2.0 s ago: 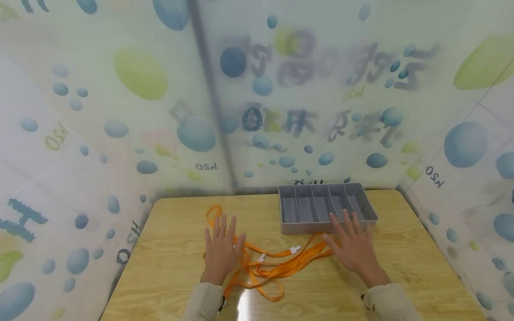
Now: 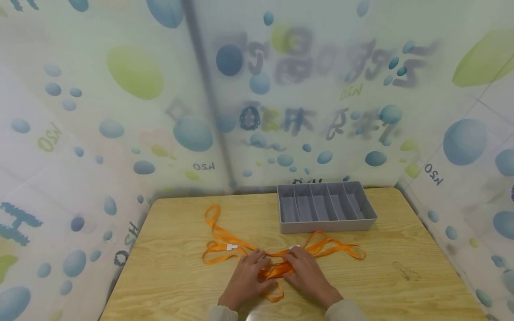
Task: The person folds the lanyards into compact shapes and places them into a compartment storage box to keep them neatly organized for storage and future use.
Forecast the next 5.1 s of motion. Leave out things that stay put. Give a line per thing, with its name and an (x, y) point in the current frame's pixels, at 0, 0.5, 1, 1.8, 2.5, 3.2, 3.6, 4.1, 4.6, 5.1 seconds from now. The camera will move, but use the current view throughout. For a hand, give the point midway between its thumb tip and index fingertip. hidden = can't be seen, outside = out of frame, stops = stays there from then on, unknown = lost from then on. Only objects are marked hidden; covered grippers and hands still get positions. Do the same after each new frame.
orange lanyard with white clip: (279, 268) (279, 268) (275, 267) (275, 265) (279, 253) (279, 245) (279, 244) (280, 247) stops
left hand: (269, 272) (267, 271) (263, 269) (262, 271) (270, 261) (270, 253) (271, 251) (274, 252) (274, 250) (279, 255)
right hand: (278, 268) (275, 268) (275, 268) (275, 265) (279, 249) (280, 233) (281, 229) (281, 235) stops

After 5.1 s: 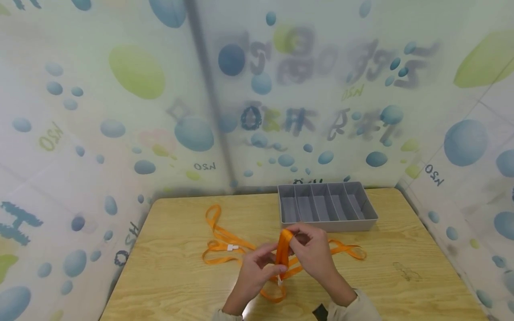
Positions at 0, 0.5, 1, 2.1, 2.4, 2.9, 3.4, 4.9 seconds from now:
orange lanyard with white clip: (284, 248) (284, 249) (283, 252) (274, 261) (273, 261) (275, 264) (277, 268) (274, 269)
left hand: (281, 255) (284, 265) (282, 264) (264, 241) (264, 239) (271, 245) (275, 253) (263, 245)
right hand: (279, 234) (279, 236) (276, 242) (276, 279) (273, 279) (269, 263) (266, 276) (268, 281)

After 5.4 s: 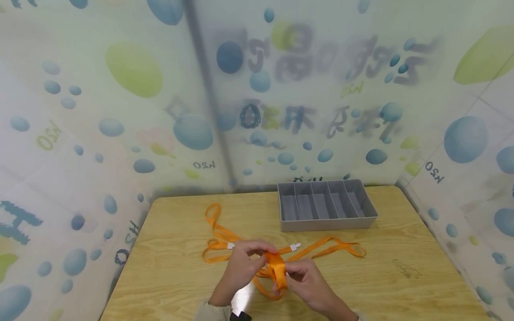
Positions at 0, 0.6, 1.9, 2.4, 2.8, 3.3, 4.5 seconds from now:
orange lanyard with white clip: (277, 268) (285, 261) (283, 256) (280, 253) (280, 254) (281, 248) (287, 249)
left hand: (270, 254) (276, 256) (280, 260) (280, 260) (279, 263) (279, 254) (284, 258)
right hand: (271, 278) (278, 266) (278, 259) (279, 265) (279, 266) (282, 253) (282, 254)

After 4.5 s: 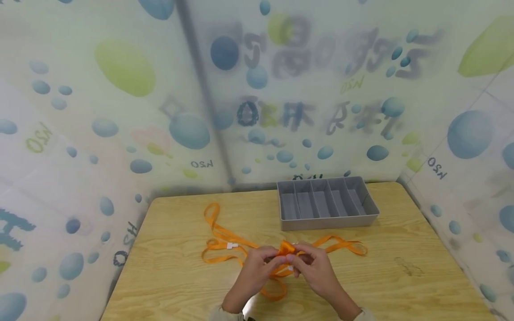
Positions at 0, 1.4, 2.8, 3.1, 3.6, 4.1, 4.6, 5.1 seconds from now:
orange lanyard with white clip: (287, 251) (300, 218) (293, 209) stops
left hand: (284, 259) (280, 217) (278, 217) (278, 217) (278, 217) (269, 224) (257, 237) (250, 245)
right hand: (282, 255) (295, 219) (287, 208) (287, 209) (289, 212) (284, 230) (277, 244) (273, 249)

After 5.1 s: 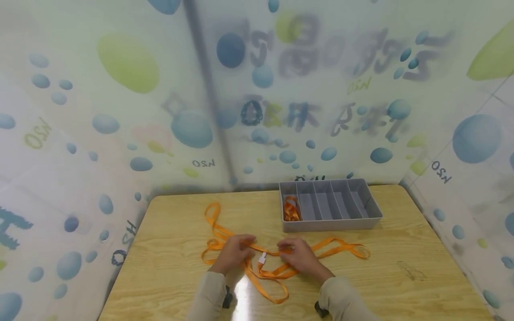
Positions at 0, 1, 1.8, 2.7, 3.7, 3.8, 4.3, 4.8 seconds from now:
orange lanyard with white clip: (255, 246) (256, 255) (260, 256) (270, 255) (304, 270) hidden hidden hidden
left hand: (251, 246) (250, 250) (250, 251) (260, 251) (273, 248) (276, 248) (284, 240) (285, 238)
right hand: (274, 251) (275, 256) (274, 257) (288, 240) (288, 244) (286, 245) (284, 240) (285, 246)

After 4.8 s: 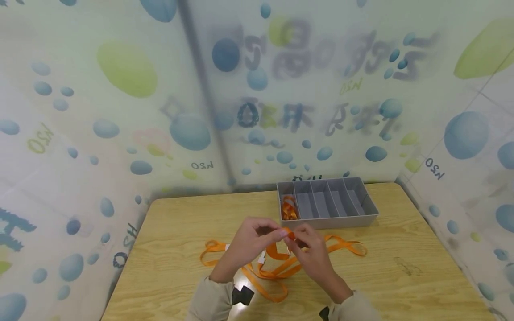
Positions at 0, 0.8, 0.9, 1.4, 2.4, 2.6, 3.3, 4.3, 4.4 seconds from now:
left hand: (282, 234) (283, 230) (284, 230) (284, 229) (279, 222) (280, 222) (275, 219) (267, 219) (271, 225)
right hand: (282, 243) (272, 255) (268, 257) (265, 252) (268, 250) (266, 250) (264, 253) (269, 260) (272, 257)

